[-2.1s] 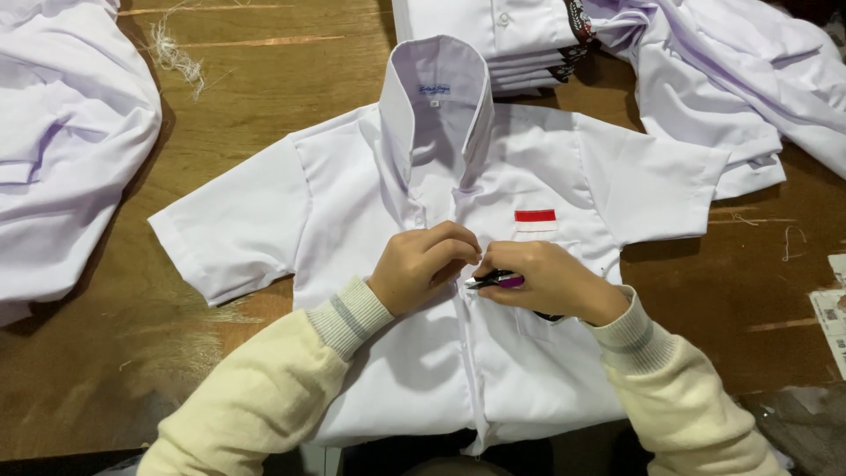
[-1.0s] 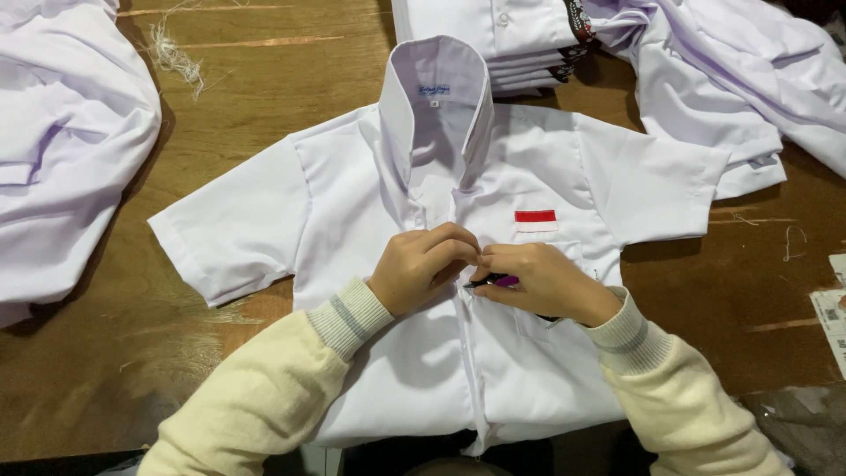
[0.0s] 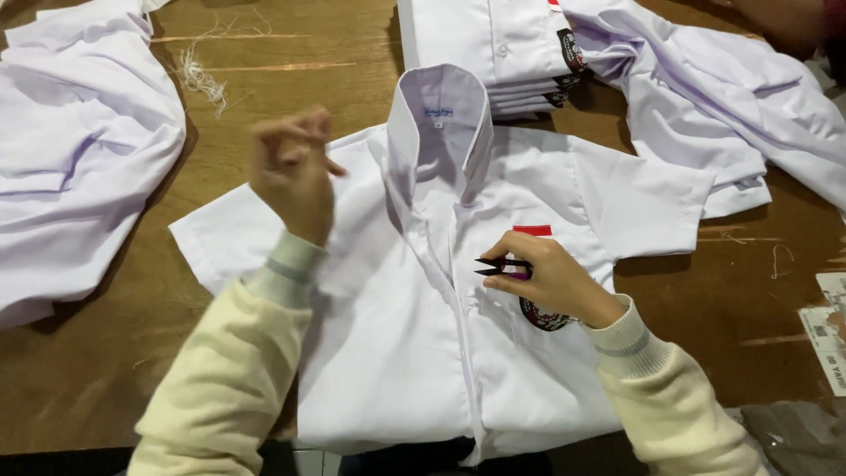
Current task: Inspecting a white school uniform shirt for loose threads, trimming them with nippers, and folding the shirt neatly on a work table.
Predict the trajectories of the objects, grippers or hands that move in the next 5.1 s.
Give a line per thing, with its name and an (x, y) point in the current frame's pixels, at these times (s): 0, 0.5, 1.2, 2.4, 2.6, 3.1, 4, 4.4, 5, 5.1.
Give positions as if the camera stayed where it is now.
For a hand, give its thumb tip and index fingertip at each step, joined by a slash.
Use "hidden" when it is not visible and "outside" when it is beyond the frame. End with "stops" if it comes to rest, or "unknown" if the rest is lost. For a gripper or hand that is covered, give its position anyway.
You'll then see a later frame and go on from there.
white short-sleeved uniform shirt: (456, 280) (456, 280) (456, 280) (458, 270) (465, 244) (459, 240) (460, 257) stops
black and purple thread nippers: (505, 268) (507, 263) (541, 222) (536, 119) (552, 74) (525, 66) (522, 216) (513, 216) (502, 218) (500, 219)
left hand: (319, 115)/(301, 136) (171, 53)/(169, 45) (234, 85)/(223, 51) (437, 97)/(389, 85) (443, 42)/(392, 31) (420, 62)/(388, 31) (477, 273)/(473, 229) (479, 284)/(465, 213) (473, 265)/(447, 261) (470, 261)/(447, 260)
right hand: (485, 283)/(486, 260) (486, 278)/(489, 259) (519, 224)/(526, 209) (521, 122)/(531, 105) (538, 71)/(551, 62) (508, 73)/(528, 51) (497, 215)/(508, 212) (499, 222)/(505, 203) (488, 220)/(490, 195) (486, 222)/(487, 197)

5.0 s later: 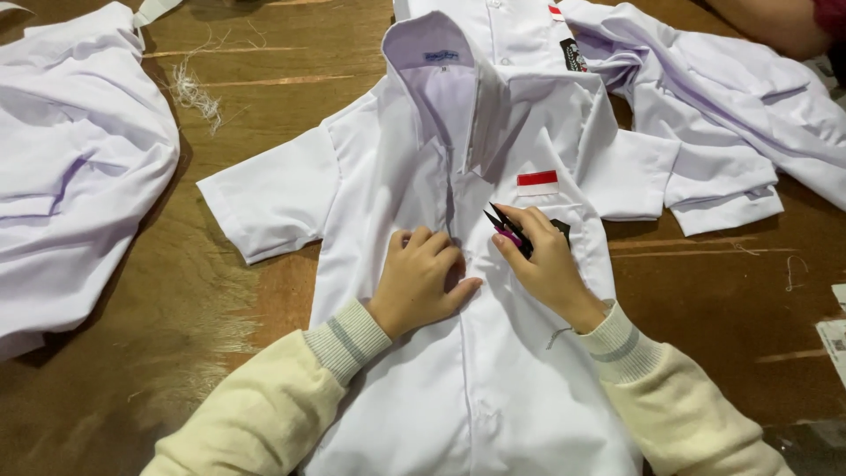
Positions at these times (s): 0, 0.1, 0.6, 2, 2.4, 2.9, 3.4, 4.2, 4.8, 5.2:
black and purple thread nippers: (509, 230) (508, 232) (500, 238) (488, 253) (488, 254) (487, 253) (487, 254) (489, 254) (490, 253) (511, 236)
left hand: (480, 279)/(453, 275) (477, 275)/(453, 274) (460, 272)/(451, 267) (461, 263)/(455, 267) stops
right hand: (495, 232)/(496, 206) (493, 235)/(493, 209) (489, 243)/(486, 215) (485, 263)/(479, 244) (484, 261)/(479, 243) (485, 260)/(479, 246) (484, 259)/(479, 249) (482, 259)/(479, 250) (485, 257)/(481, 246) (498, 243)/(497, 220)

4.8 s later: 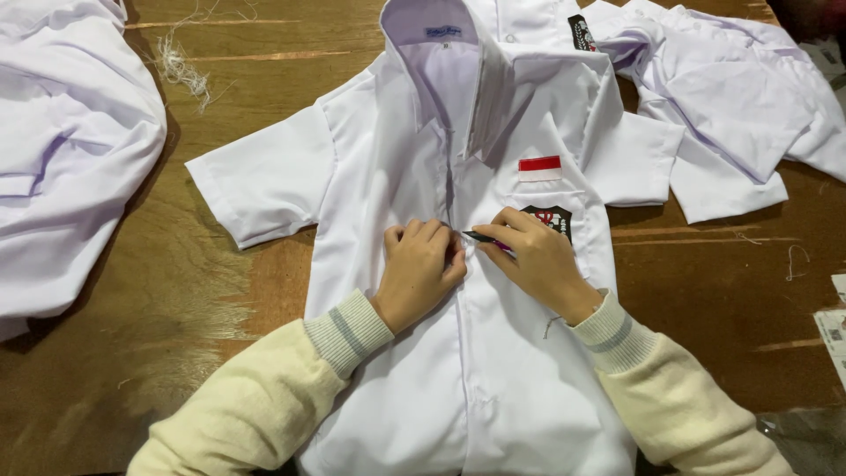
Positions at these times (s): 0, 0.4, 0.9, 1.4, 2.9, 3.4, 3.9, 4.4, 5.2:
black and purple thread nippers: (489, 241) (511, 223) (519, 246) (511, 278) (494, 283) (493, 284) (494, 284) (499, 276) (503, 272)
left hand: (460, 252)/(452, 254) (464, 251)/(454, 255) (473, 267)/(470, 268) (474, 268)/(475, 264) (482, 274)/(477, 276) (484, 274)/(478, 278) (482, 272)/(477, 279) (451, 231)/(462, 236) (176, 52)/(135, 21)
right hand: (484, 245)/(480, 234) (498, 230)/(496, 207) (505, 257)/(497, 233) (498, 294)/(492, 275) (491, 298)/(489, 286) (490, 296)/(486, 284) (492, 296)/(477, 277) (485, 296)/(482, 276) (490, 287)/(482, 270)

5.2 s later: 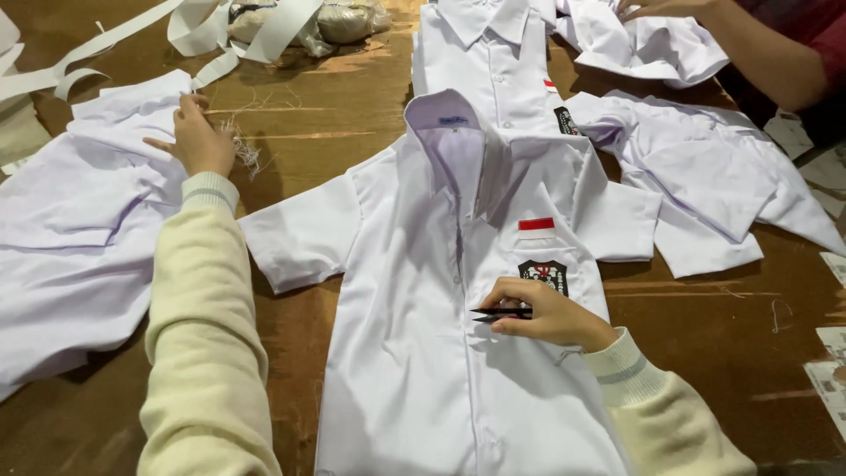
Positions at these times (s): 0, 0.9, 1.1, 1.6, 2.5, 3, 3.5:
white short-sleeved uniform shirt: (465, 304) (465, 304) (465, 304) (465, 304) (478, 274) (468, 243) (469, 239)
black and purple thread nippers: (502, 315) (510, 285) (543, 265) (578, 174) (632, 73) (624, 118) hidden
left hand: (233, 131)/(206, 109) (301, 144)/(290, 140) (349, 167)/(338, 160) (362, 180)/(344, 161) (370, 77)/(359, 103) (407, 170)/(392, 138) (488, 294)/(476, 248)
right hand: (491, 328)/(483, 313) (487, 302)/(479, 288) (512, 255)/(511, 260) (563, 177)/(577, 145) (621, 68)/(628, 73) (612, 111)/(609, 99) (494, 234)/(489, 229)

